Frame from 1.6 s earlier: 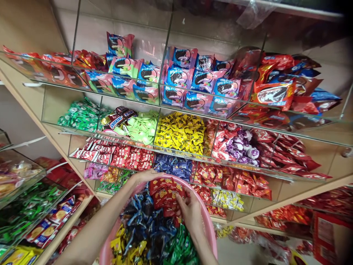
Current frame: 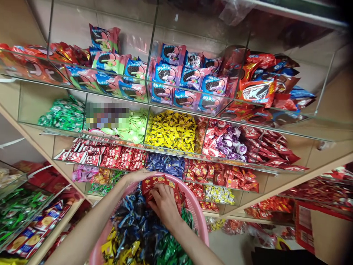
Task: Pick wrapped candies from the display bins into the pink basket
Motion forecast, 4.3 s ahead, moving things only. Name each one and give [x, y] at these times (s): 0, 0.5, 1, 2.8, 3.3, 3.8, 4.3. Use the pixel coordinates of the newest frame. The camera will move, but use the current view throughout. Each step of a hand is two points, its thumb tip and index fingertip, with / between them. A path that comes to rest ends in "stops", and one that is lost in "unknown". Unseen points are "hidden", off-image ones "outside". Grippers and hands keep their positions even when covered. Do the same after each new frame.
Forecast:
red candy packet: hidden hidden [215, 176] hidden [157, 187] [154, 186] [152, 189]
right hand: [150, 203]/[149, 193] [216, 178]/[219, 181] [216, 179]/[218, 180] unknown

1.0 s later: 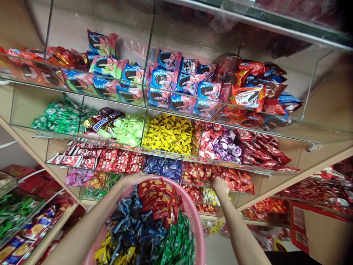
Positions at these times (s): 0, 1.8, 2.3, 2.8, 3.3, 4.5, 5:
red candy packet: [212, 178] hidden [153, 190] [151, 190] [149, 192] hidden hidden
red candy packet: hidden hidden hidden hidden hidden [180, 189] [188, 208]
left hand: [153, 176]/[151, 183] [153, 176]/[146, 186] [154, 176]/[146, 186] [154, 176]/[144, 183] [153, 176]/[147, 186] stops

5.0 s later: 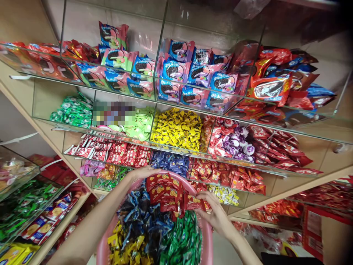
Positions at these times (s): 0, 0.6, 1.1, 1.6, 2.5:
red candy packet: [195, 203] [186, 210] [186, 207] [187, 204] [186, 199]
right hand: [198, 208]/[197, 199] [192, 214]/[187, 207] [191, 214]/[193, 208] [190, 208]/[192, 207] [191, 202]/[191, 204]

